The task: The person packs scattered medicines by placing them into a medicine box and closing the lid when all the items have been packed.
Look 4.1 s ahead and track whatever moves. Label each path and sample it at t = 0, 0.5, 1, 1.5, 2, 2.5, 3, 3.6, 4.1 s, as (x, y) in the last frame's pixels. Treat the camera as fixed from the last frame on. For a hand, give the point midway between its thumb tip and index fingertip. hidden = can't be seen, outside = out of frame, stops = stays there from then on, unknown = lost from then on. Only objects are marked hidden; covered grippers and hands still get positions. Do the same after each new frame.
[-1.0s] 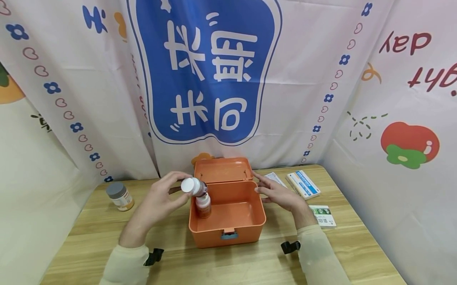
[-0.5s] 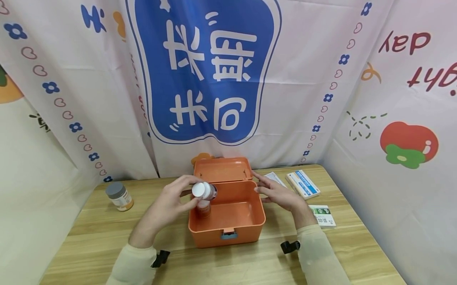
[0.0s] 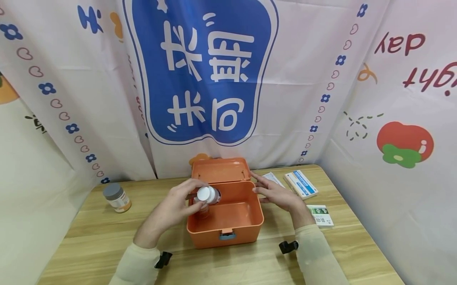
small pill bottle with plain white cap: (208, 196) (213, 197) (216, 198) (218, 202) (219, 206) stops
left hand: (201, 196) (206, 197) (210, 198) (213, 200) (213, 204) (210, 204) (208, 198) (200, 190) (189, 184)

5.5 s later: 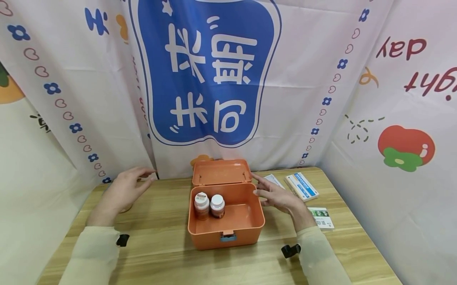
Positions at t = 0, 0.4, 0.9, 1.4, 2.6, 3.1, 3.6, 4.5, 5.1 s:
medicine jar with grey lid: (121, 198) (121, 198) (121, 198) (121, 198) (119, 197) (120, 198) (127, 197) (141, 192) (152, 187)
left hand: (149, 174) (137, 173) (122, 173) (112, 173) (113, 187) (113, 188) (122, 188) (136, 183) (147, 179)

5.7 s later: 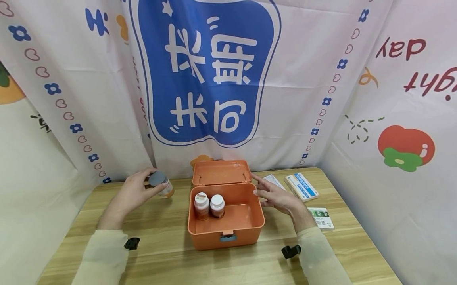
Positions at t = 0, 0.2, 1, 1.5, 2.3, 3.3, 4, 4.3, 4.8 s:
medicine jar with grey lid: (162, 185) (165, 184) (177, 183) (179, 181) (188, 175) (213, 181) (227, 187) (229, 190) (231, 194)
left hand: (157, 177) (161, 177) (173, 178) (175, 175) (184, 171) (209, 178) (224, 184) (227, 187) (231, 192)

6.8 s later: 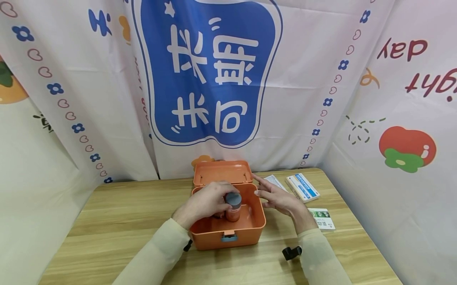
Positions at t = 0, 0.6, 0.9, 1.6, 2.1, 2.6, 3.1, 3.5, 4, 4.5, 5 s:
left hand: (230, 201) (229, 201) (224, 198) (207, 190) (197, 187) (192, 188) (192, 191) stops

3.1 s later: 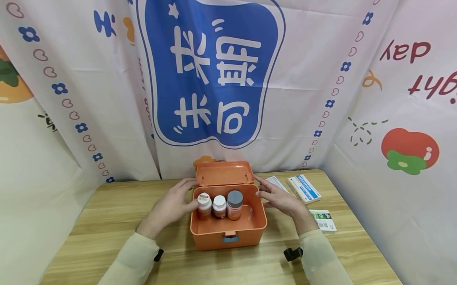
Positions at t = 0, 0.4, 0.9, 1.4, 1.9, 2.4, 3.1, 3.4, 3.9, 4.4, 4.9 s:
white and red medicine carton with barcode: (277, 184) (277, 184) (277, 184) (277, 184) (271, 187) (272, 187) (274, 181) (274, 178) (270, 174) (264, 174) (253, 179)
right hand: (248, 183) (249, 183) (261, 184) (268, 185) (265, 188) (268, 191) (271, 186) (271, 183) (268, 179) (262, 179) (252, 185)

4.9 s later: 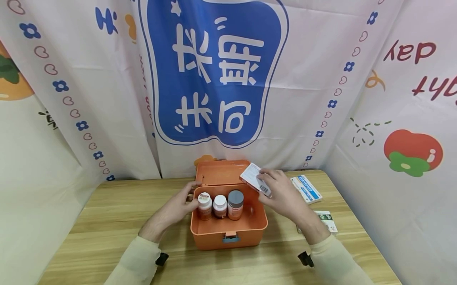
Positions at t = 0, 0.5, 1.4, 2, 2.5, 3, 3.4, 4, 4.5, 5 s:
white and red medicine carton with barcode: (256, 180) (246, 187) (230, 207) (225, 213) (218, 217) (214, 219) (212, 220) (215, 227) stops
right hand: (253, 185) (243, 191) (229, 214) (225, 220) (218, 223) (215, 225) (214, 225) (216, 219) (225, 204) (239, 193)

